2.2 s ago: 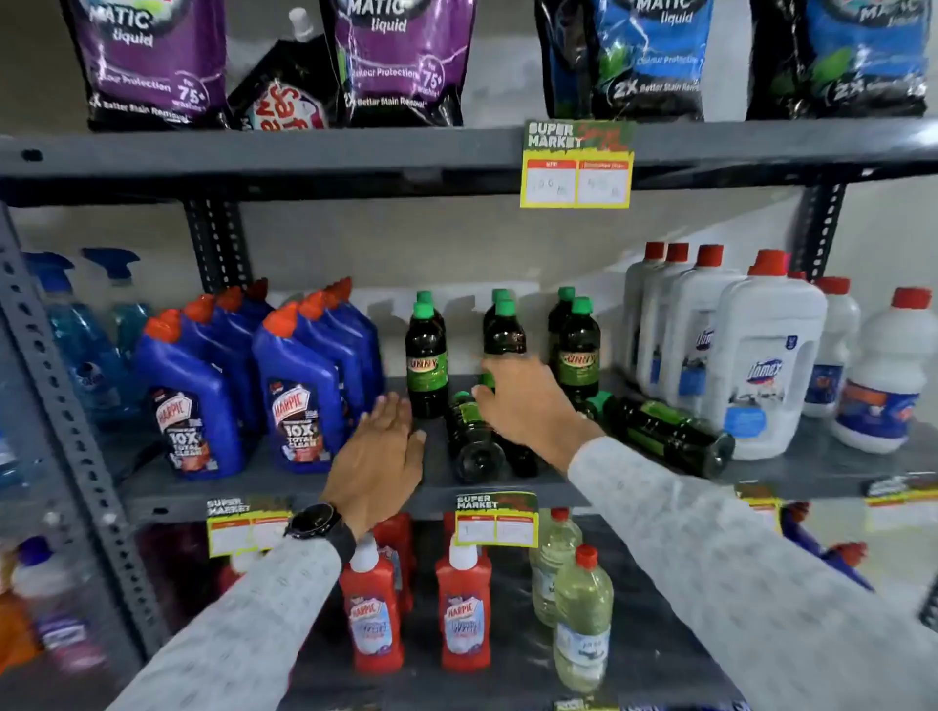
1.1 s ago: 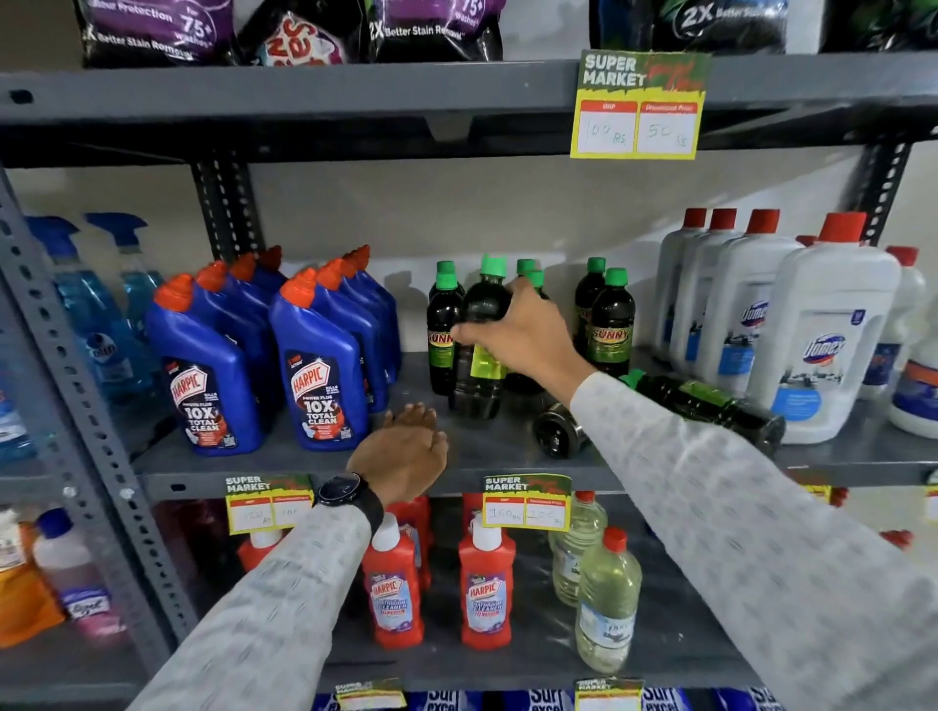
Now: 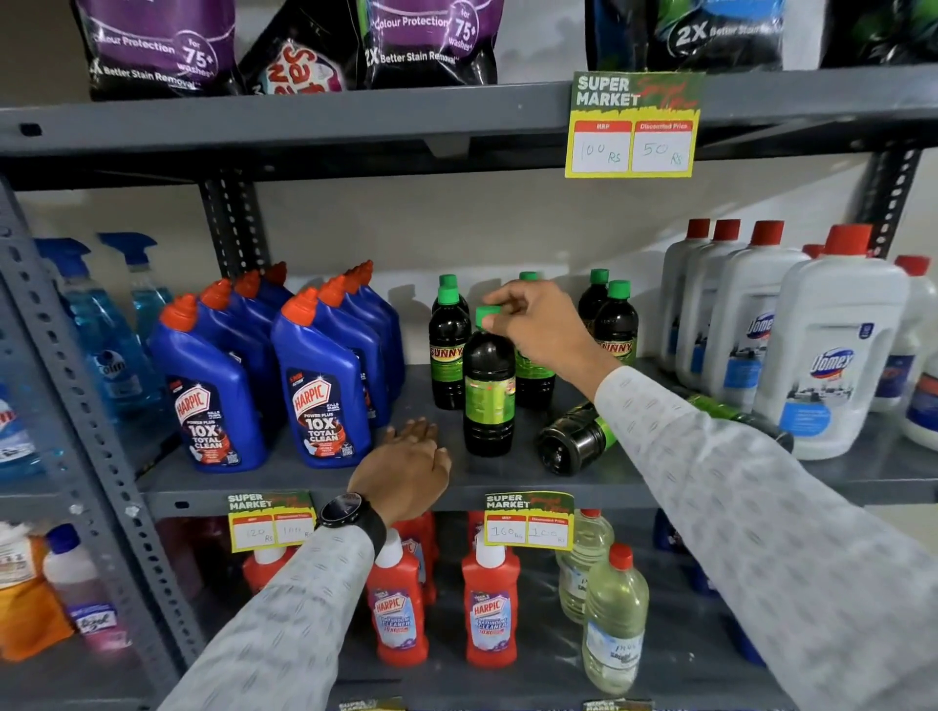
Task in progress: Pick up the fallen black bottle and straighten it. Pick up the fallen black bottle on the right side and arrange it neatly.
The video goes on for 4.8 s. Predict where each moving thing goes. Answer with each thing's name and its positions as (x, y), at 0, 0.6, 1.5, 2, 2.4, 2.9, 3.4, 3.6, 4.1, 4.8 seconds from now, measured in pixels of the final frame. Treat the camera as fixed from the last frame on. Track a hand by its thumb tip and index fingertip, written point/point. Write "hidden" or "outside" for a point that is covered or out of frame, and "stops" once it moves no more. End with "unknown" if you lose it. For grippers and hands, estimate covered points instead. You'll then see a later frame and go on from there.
black Sunny bottle with green cap: (579, 437) (579, 437) (579, 437) (596, 450) (597, 336) (589, 384) (587, 383) (588, 382) (580, 382) (575, 382)
right hand: (483, 325)/(484, 306) (471, 349)/(488, 338) (564, 358)/(588, 372) (568, 407)/(589, 413) (568, 335)/(610, 307) (559, 398)/(608, 347) (587, 349)/(575, 302) (578, 355)/(574, 326) (578, 359)/(575, 335) (562, 365)/(587, 333)

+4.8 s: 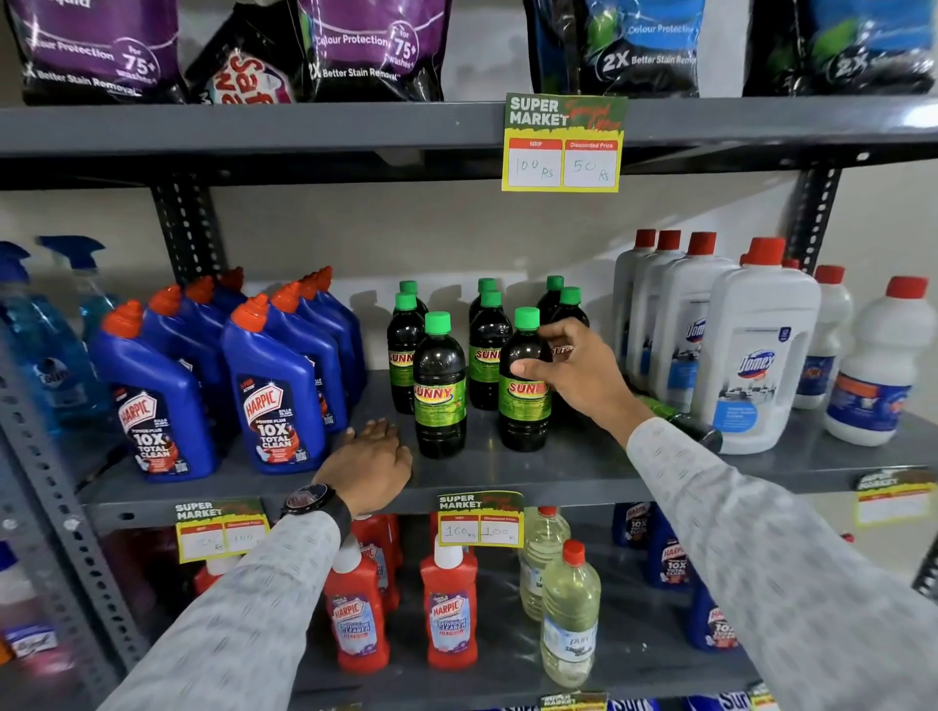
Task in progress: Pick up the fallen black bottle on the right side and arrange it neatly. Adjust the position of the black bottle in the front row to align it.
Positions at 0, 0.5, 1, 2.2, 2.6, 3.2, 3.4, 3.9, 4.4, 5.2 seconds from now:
black Sunny bottle with green cap: (438, 390) (438, 390) (438, 390) (438, 390) (438, 390) (438, 390) (438, 390) (438, 390) (440, 390) (403, 394)
black Sunny bottle with green cap: (525, 384) (525, 384) (525, 384) (525, 384) (525, 384) (525, 384) (525, 384) (525, 384) (526, 383) (507, 394)
black Sunny bottle with green cap: (674, 421) (674, 421) (643, 407) (605, 386) stops
left hand: (403, 446)/(392, 423) (402, 446)/(392, 423) (403, 444)/(392, 422) (404, 441)/(393, 421) (403, 444)/(393, 424) (403, 444)/(393, 423) (402, 444)/(393, 424) (405, 440)/(395, 409) (460, 446)/(442, 397) (424, 449)/(406, 403)
right hand: (512, 368)/(537, 338) (593, 380)/(613, 364) (600, 402)/(637, 382) (587, 419)/(606, 383) (588, 419)/(612, 371) (577, 423)/(610, 379) (573, 421)/(619, 377) (600, 403)/(641, 369) (509, 434)/(541, 397) (497, 448)/(519, 408)

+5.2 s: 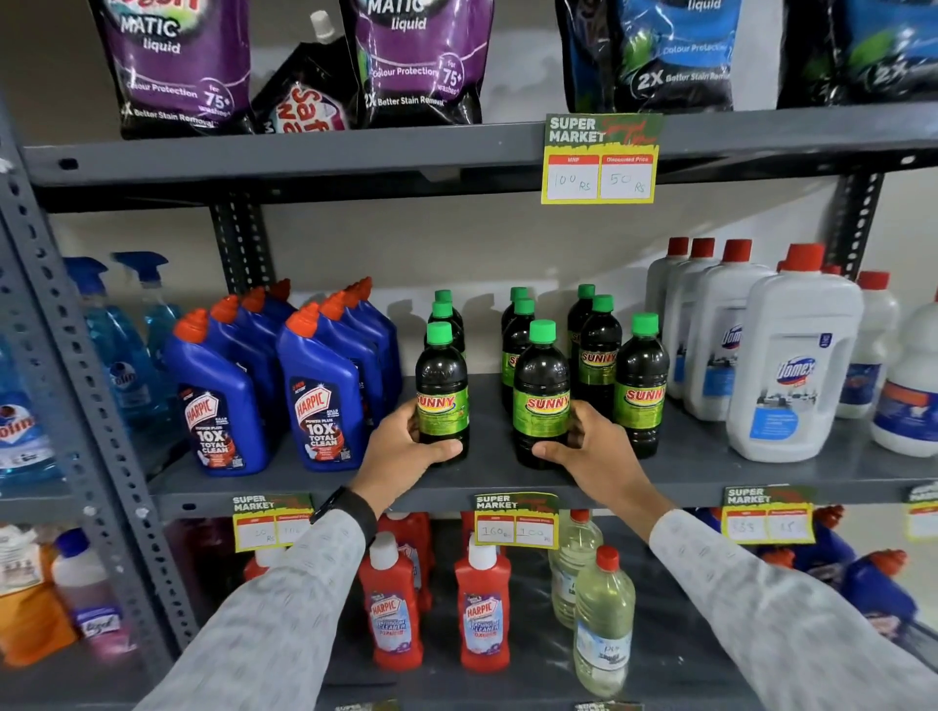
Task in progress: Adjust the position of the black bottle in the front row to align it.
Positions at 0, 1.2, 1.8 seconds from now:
left hand: (461, 451)/(444, 406) (442, 458)/(415, 449) (440, 458)/(416, 451)
right hand: (532, 451)/(553, 413) (623, 436)/(659, 399) (624, 442)/(661, 405)

